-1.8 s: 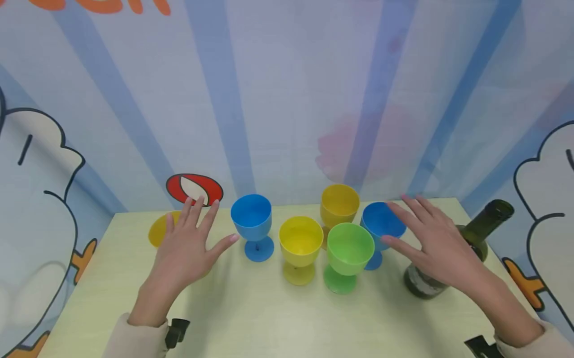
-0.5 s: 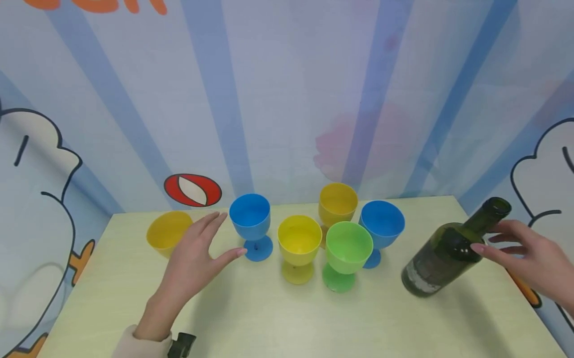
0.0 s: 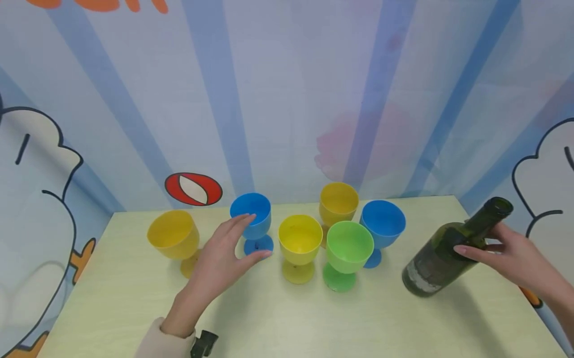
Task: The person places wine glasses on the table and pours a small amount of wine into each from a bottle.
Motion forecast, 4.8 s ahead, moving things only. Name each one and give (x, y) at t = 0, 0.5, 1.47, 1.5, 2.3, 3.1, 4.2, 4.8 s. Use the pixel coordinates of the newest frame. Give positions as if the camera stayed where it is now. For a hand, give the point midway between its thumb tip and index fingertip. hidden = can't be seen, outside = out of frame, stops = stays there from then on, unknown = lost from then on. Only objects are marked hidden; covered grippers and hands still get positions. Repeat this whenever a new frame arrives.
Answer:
left hand: (264, 230) (283, 231) (332, 234) (333, 233) (354, 231) (353, 234) (355, 242) (354, 239)

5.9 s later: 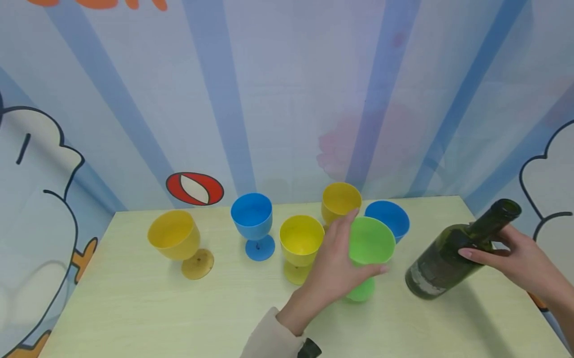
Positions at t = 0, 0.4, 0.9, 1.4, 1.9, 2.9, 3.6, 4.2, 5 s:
green plastic goblet: (368, 252) (362, 241) (352, 239) (352, 240) (348, 242) stops
left hand: (365, 230) (359, 222) (351, 221) (349, 223) (346, 224) (343, 224) (342, 226) (345, 228) (347, 232)
right hand: (451, 229) (452, 229) (451, 227) (451, 230) (447, 239) (444, 242) (444, 240) (436, 238) (432, 238)

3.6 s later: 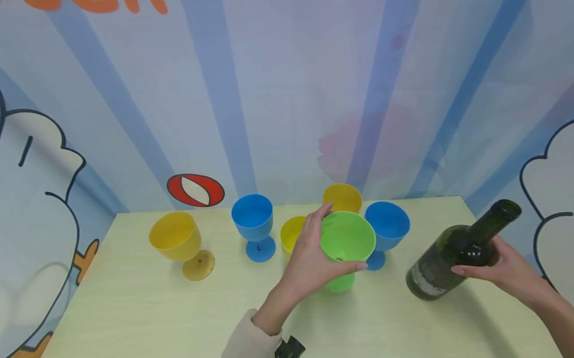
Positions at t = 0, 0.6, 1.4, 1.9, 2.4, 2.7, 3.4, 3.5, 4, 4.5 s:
dark green wine bottle: (454, 257) (448, 257) (445, 258) (444, 258) (443, 258) (441, 258) (440, 259) (439, 259) (442, 252) (446, 241)
right hand: (444, 241) (436, 238) (432, 238) (429, 241) (427, 242) (426, 243) (424, 243) (424, 244) (427, 242) (429, 231)

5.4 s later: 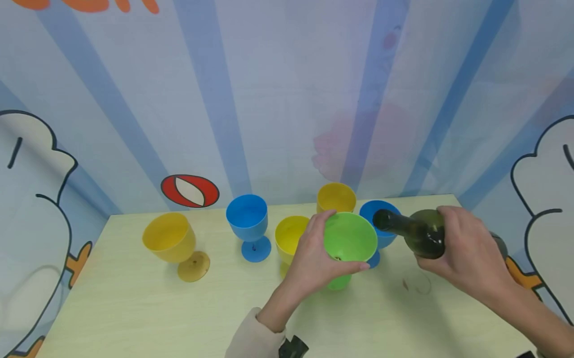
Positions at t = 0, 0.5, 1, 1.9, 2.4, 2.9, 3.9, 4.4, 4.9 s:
dark green wine bottle: (437, 235) (445, 239) (451, 236) (459, 232) (466, 227) (469, 224) stops

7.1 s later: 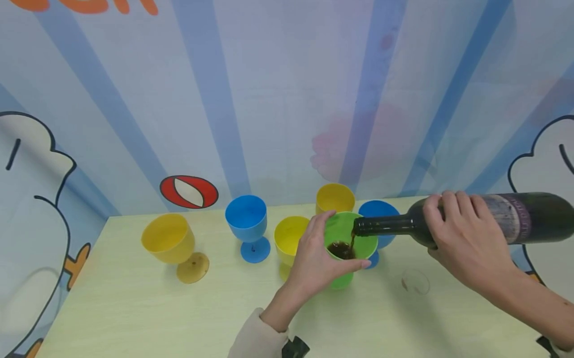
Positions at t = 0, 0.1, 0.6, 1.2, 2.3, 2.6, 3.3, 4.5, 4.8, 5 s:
green plastic goblet: (348, 245) (348, 244) (349, 244) (347, 244) (349, 245) (354, 253) (362, 265) (373, 276) stops
dark green wine bottle: (469, 221) (469, 221) (467, 225) (463, 233) (457, 246) (449, 248) (439, 247) stops
right hand: (420, 222) (420, 221) (420, 224) (419, 230) (434, 228) (431, 229) (427, 227) (431, 225) stops

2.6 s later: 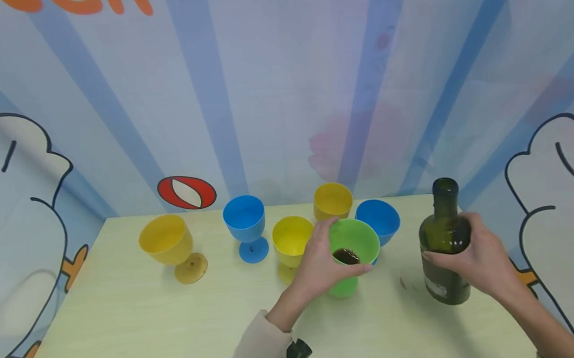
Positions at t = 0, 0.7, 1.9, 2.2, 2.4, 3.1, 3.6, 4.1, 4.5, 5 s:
green plastic goblet: (352, 253) (359, 265) (370, 276) stops
left hand: (348, 234) (356, 247) (367, 259) (364, 259) (362, 259) (365, 257) (360, 231) (362, 219) (363, 213) (372, 209)

